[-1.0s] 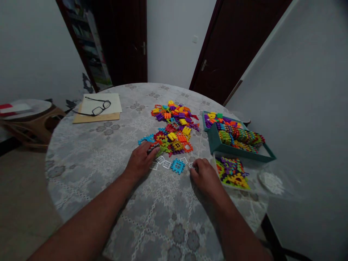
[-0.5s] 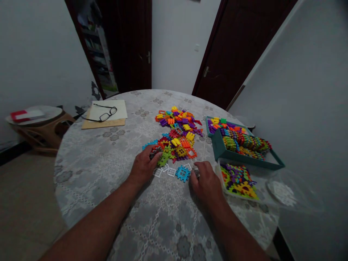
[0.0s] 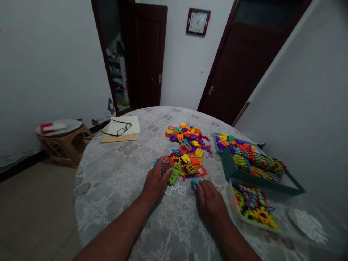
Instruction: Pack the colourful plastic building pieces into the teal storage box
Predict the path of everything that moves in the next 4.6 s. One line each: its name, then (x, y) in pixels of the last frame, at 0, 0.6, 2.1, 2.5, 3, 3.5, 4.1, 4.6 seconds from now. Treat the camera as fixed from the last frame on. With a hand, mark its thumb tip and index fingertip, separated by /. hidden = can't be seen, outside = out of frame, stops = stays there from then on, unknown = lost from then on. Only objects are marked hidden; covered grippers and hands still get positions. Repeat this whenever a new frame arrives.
stack of blue, green and red building pieces: (166, 167) (166, 166) (191, 194) (195, 195) (191, 200) (190, 197) (190, 196) (267, 157)
blue square building piece: (195, 183) (200, 179) (192, 200) (195, 200) (191, 203) (190, 200) (190, 199) hidden
left hand: (170, 168)/(167, 158) (171, 168)/(168, 157) (187, 193)/(187, 189) (189, 198)/(188, 197) (190, 210)/(189, 204) (185, 206)/(188, 194) (185, 199)/(188, 184) (179, 179)/(177, 171)
right hand: (198, 187)/(195, 188) (204, 184)/(200, 180) (196, 202)/(194, 195) (200, 203)/(196, 194) (196, 206)/(190, 190) (191, 205)/(187, 190) (192, 206)/(190, 196) (267, 160)/(269, 159)

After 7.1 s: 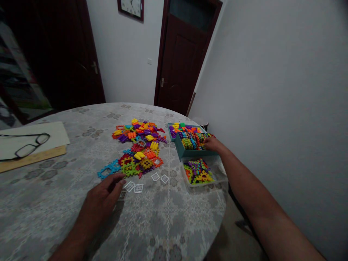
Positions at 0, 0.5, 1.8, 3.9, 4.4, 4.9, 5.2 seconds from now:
stack of green and blue building pieces: hidden hidden hidden hidden (125, 172) (122, 179) (123, 178)
right hand: (205, 147)/(203, 148) (203, 140)/(201, 141) (202, 139)/(201, 143) (154, 184)/(148, 180) (155, 182)/(150, 175) (159, 178)/(152, 172) (165, 171)/(160, 163)

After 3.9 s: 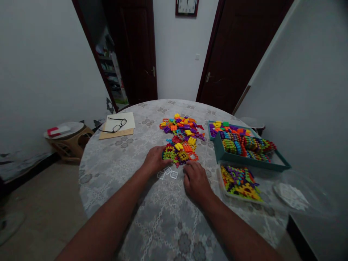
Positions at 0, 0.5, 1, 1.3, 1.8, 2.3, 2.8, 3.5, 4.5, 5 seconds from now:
stack of green and blue building pieces: hidden (165, 156) (162, 160) (164, 160) (166, 161) (172, 166) (171, 164) (176, 164) stops
right hand: (187, 174)/(182, 169) (188, 173)/(184, 165) (192, 170)/(187, 163) (199, 166)/(195, 157) (181, 176)/(178, 167) (178, 177)/(178, 174) (176, 173)/(174, 165) (181, 167)/(179, 163) (179, 170)/(177, 165) (178, 169)/(177, 163)

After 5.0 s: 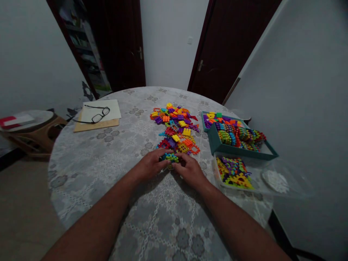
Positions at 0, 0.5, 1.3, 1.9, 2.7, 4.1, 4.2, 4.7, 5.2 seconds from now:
stack of green and blue building pieces: (171, 159) (168, 164) (170, 160) (169, 163) (171, 164) (207, 138) (230, 133) (240, 134) (243, 139)
left hand: (170, 162)/(174, 153) (165, 167)/(171, 162) (166, 166)/(174, 150) (165, 167)/(174, 160) (167, 169)/(173, 162) (165, 150)/(164, 146) (162, 147)/(162, 145) (157, 145)/(158, 146) (157, 148)/(159, 145)
right hand: (174, 163)/(172, 157) (178, 157)/(177, 153) (181, 157)/(179, 156) (176, 162)/(169, 160) (186, 151)/(184, 153) (208, 141)/(208, 135) (231, 132)/(234, 126) (239, 136)/(243, 136) (243, 138)/(243, 139)

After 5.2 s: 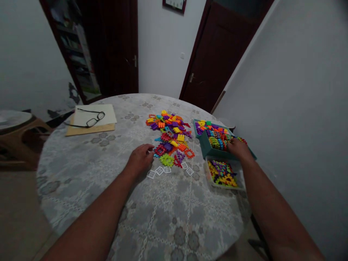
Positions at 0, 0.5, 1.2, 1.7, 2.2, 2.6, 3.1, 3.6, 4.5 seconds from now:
lime green building piece stack: (167, 160) (167, 160) (171, 160) (173, 155) (169, 157) (167, 160) (168, 161) (169, 165) (166, 164)
blue square building piece: hidden (156, 155) (162, 156) (165, 153) (165, 155) (161, 152) (170, 150) stops
left hand: (154, 152)/(155, 149) (155, 160)/(158, 152) (160, 160)/(164, 150) (162, 161)/(165, 157) (164, 162)/(166, 161) (161, 160)/(160, 157) (160, 165)/(162, 163) stops
right hand: (229, 143)/(229, 144) (191, 157)/(189, 151) (173, 163)/(171, 155) (177, 157)/(175, 150) (172, 160)/(169, 156) (172, 163)/(169, 157) (174, 165)/(170, 162) (177, 161)/(172, 155) (175, 159)/(171, 151)

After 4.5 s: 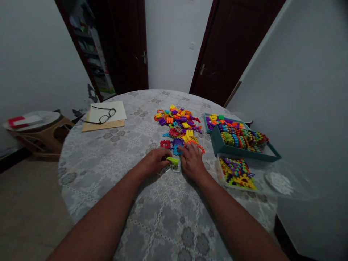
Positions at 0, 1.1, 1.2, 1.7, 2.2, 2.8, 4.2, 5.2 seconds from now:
blue square building piece: (178, 147) (173, 158) (174, 157) (174, 158) (175, 157) (175, 156) hidden hidden
light purple building piece: hidden (190, 150) (189, 150) (187, 156) (185, 163) (181, 155) hidden hidden
right hand: (184, 155)/(179, 147) (192, 154)/(189, 149) (192, 155)/(189, 150) (188, 157)/(188, 155) (197, 154)/(198, 148) (185, 153)/(183, 154) (178, 145)/(178, 140) (181, 144)/(179, 143)

